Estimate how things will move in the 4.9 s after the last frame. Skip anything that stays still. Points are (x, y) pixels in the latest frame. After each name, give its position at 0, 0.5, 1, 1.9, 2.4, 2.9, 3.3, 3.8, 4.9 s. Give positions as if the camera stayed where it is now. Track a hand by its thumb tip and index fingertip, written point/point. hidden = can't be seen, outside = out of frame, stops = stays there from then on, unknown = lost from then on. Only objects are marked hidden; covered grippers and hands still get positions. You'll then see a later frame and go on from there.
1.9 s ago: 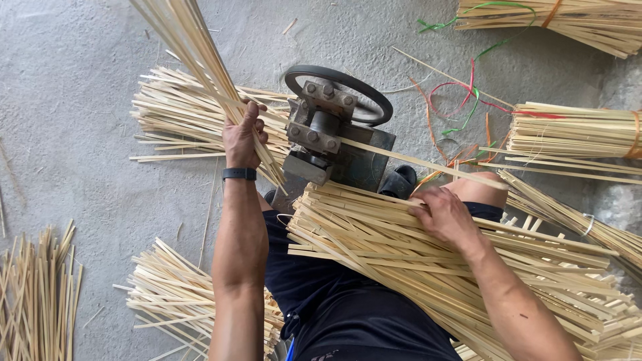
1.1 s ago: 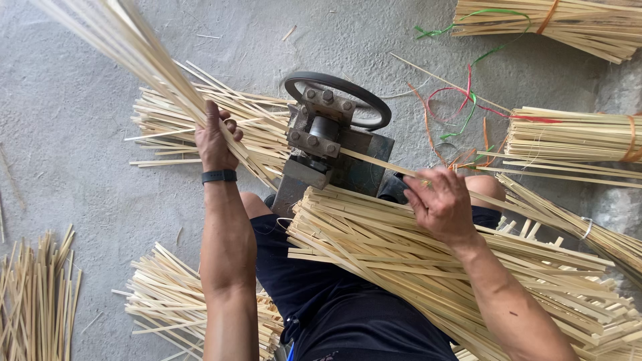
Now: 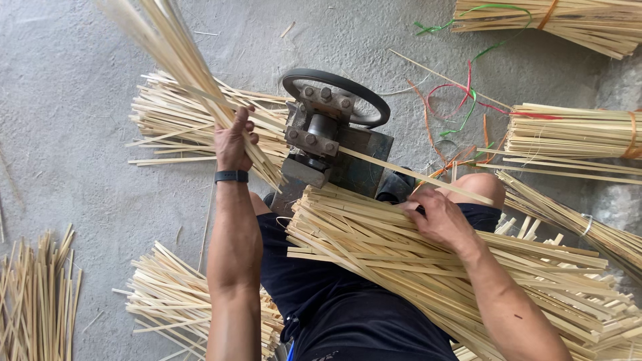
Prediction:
thick bunch of thin bamboo strips: (191, 68) (180, 75) (198, 69) (166, 81) (214, 67) (182, 69) (147, 71) (186, 68) (198, 72)
flat bamboo strip: (351, 152) (486, 188) hidden hidden hidden hidden hidden hidden hidden
flat bamboo strip: hidden (130, 87) (368, 152) (447, 215) (441, 201) hidden hidden hidden hidden
flat bamboo strip: hidden hidden hidden hidden (243, 108) (546, 169) hidden hidden hidden
flat bamboo strip: hidden hidden hidden hidden hidden (141, 76) (470, 203) (489, 198) hidden
left hand: (240, 110)/(236, 105) (218, 104)/(220, 107) (246, 107)/(240, 104) (220, 108)/(219, 109) (255, 103)/(250, 100) (223, 98)/(223, 101) (207, 112)/(207, 114) (243, 119)/(235, 111) (231, 101)/(233, 101)
right hand: (407, 210)/(407, 201) (455, 186)/(456, 181) (407, 216)/(408, 201) (415, 174)/(415, 171) (411, 223)/(414, 227) (451, 160)/(466, 175) (418, 197)/(429, 181) (427, 180)/(430, 170) (443, 198)/(444, 187)

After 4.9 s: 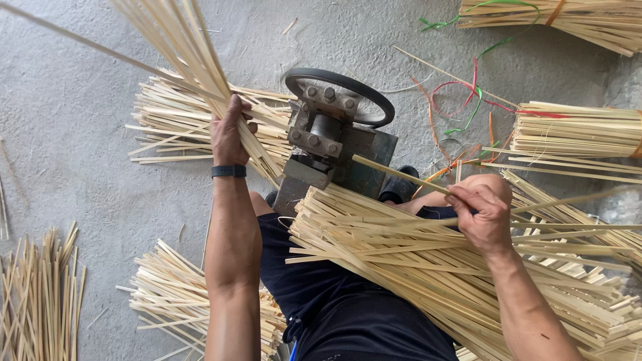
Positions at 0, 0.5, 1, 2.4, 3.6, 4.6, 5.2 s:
thick bunch of thin bamboo strips: (201, 68) (194, 67) (204, 62) (184, 72) (156, 74) (203, 68) (176, 73)
flat bamboo strip: (160, 74) (481, 197) (474, 204) hidden hidden hidden hidden
flat bamboo strip: hidden hidden hidden hidden hidden (168, 74) (362, 144)
left hand: (234, 98)/(236, 98) (246, 101)/(236, 98) (244, 99)/(241, 94) (215, 96)/(218, 99) (201, 101)/(204, 104) (248, 98)/(251, 97) (220, 97)/(218, 93)
right hand: (448, 199)/(449, 188) (401, 192)/(413, 164) (454, 202)/(455, 197) (460, 202)/(459, 197) (476, 194)/(475, 187) (451, 190)/(452, 186) (418, 219)/(420, 204)

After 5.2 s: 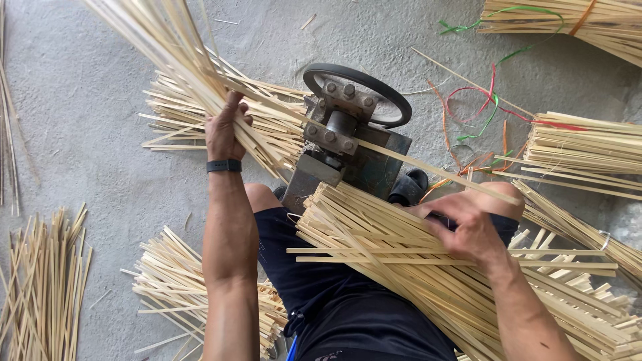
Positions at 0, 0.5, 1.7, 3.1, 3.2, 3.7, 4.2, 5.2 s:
thick bunch of thin bamboo strips: (191, 68) (200, 63) (205, 70) (185, 74) (199, 72) (220, 69) (196, 70) (219, 79)
flat bamboo strip: (371, 146) (526, 226) hidden hidden hidden hidden hidden hidden
flat bamboo strip: hidden hidden hidden (476, 201) (484, 205) (454, 245) hidden hidden
left hand: (232, 94)/(231, 90) (234, 89)/(240, 91) (235, 92)/(238, 95) (234, 101)/(227, 96) (244, 106)/(238, 95) (262, 102)/(261, 97) (229, 89)/(233, 93) (270, 105)/(271, 101)
right hand: (425, 224)/(427, 208) (469, 221)/(472, 219) (451, 208)/(449, 200) (436, 181)/(432, 177) (413, 173)/(409, 167) (424, 240)/(430, 212) (432, 249)/(432, 242) (429, 189)/(435, 180)

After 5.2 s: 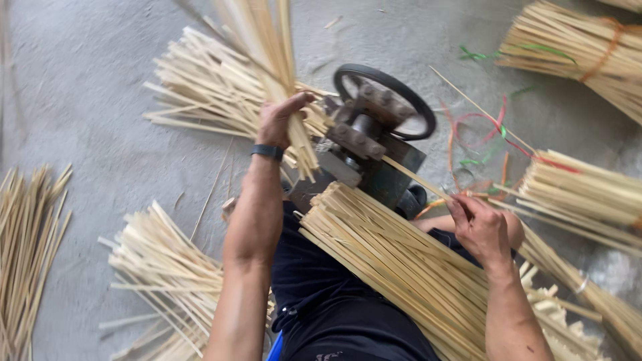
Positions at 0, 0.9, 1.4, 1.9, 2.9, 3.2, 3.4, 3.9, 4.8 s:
thick bunch of thin bamboo strips: (269, 60) (109, 210) (126, 269) (180, 291) stops
small bunch of thin bamboo strips: hidden hidden hidden hidden hidden hidden (266, 86) (285, 98) (250, 94)
flat bamboo strip: hidden hidden hidden hidden (301, 89) (490, 222) hidden hidden hidden
left hand: (304, 96)/(304, 92) (164, 236)/(146, 239) (177, 254)/(140, 258) (212, 183)/(189, 173) (307, 85)/(313, 76) (264, 93)/(275, 80) (280, 94)/(292, 89) (295, 90)/(308, 90) (265, 106)/(278, 110)
right hand: (450, 202)/(455, 195) (409, 233)/(411, 233) (388, 215)/(393, 213) (414, 190)/(416, 186) (447, 226)/(447, 223) (470, 209)/(471, 204) (431, 195)/(433, 181) (460, 230)/(462, 227) (505, 220)/(513, 227)

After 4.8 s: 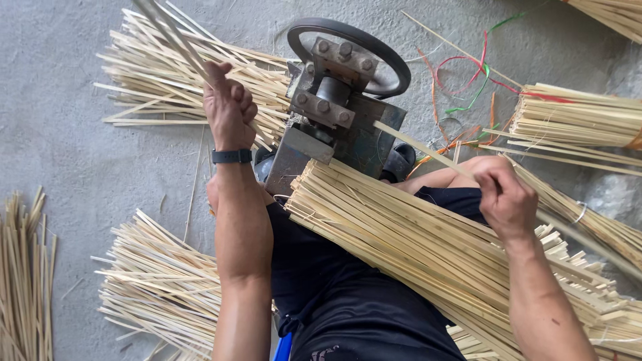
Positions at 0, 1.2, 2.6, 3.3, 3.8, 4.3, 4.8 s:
small bunch of thin bamboo strips: (191, 55) (183, 33) (210, 29) (178, 22) (227, 22) (186, 21) (188, 23)
flat bamboo strip: hidden hidden hidden hidden (390, 133) (501, 193) (472, 225)
flat bamboo strip: hidden hidden hidden hidden hidden (158, 20) (398, 129)
left hand: (210, 69)/(229, 73) (212, 49)/(236, 50) (246, 47)/(253, 52) (218, 45)/(236, 50) (260, 48)/(266, 54) (222, 44)/(234, 49) (230, 48)/(233, 53)
right hand: (478, 172)/(486, 179) (465, 178)/(464, 174) (410, 200)/(413, 195) (454, 174)/(457, 170) (420, 190)/(427, 177) (469, 185)/(477, 174) (426, 211)/(430, 195)

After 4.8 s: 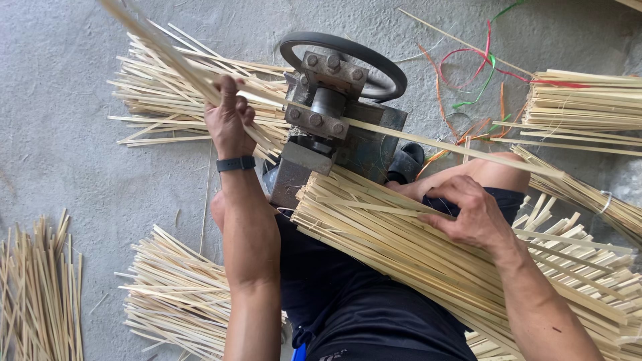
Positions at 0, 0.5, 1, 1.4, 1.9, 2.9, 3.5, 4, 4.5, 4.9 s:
small bunch of thin bamboo strips: (181, 65) (200, 52) (209, 61) (193, 58) (216, 59) (219, 57) (182, 59) (221, 55) (202, 56) (186, 59)
flat bamboo strip: (391, 132) (500, 181) (469, 217) hidden hidden hidden hidden hidden hidden hidden
flat bamboo strip: hidden (157, 54) (338, 117) (501, 178) hidden hidden hidden hidden hidden hidden
flat bamboo strip: hidden hidden hidden (152, 58) (360, 128) hidden hidden hidden hidden hidden
flat bamboo strip: hidden hidden hidden hidden hidden (236, 84) (492, 191) (476, 200) hidden hidden
flat bamboo strip: hidden hidden hidden hidden hidden hidden hidden (381, 129) (508, 174) (482, 202)
flat bamboo strip: hidden hidden hidden hidden hidden hidden hidden hidden (162, 61) (401, 144)
left hand: (220, 81)/(225, 84) (227, 76)/(242, 79) (236, 75)/(245, 80) (224, 76)/(236, 82) (240, 73)/(250, 79) (245, 75)/(251, 80) (214, 78)/(225, 78) (249, 75)/(256, 82) (228, 75)/(237, 81) (225, 76)/(229, 81)
right hand: (428, 211)/(431, 194) (445, 167)/(447, 158) (429, 214)/(432, 203) (481, 173)/(479, 169) (416, 200)/(421, 194) (418, 223)/(420, 207) (465, 184)/(467, 178) (419, 184)/(422, 179) (488, 168)/(489, 164) (426, 186)/(428, 180)

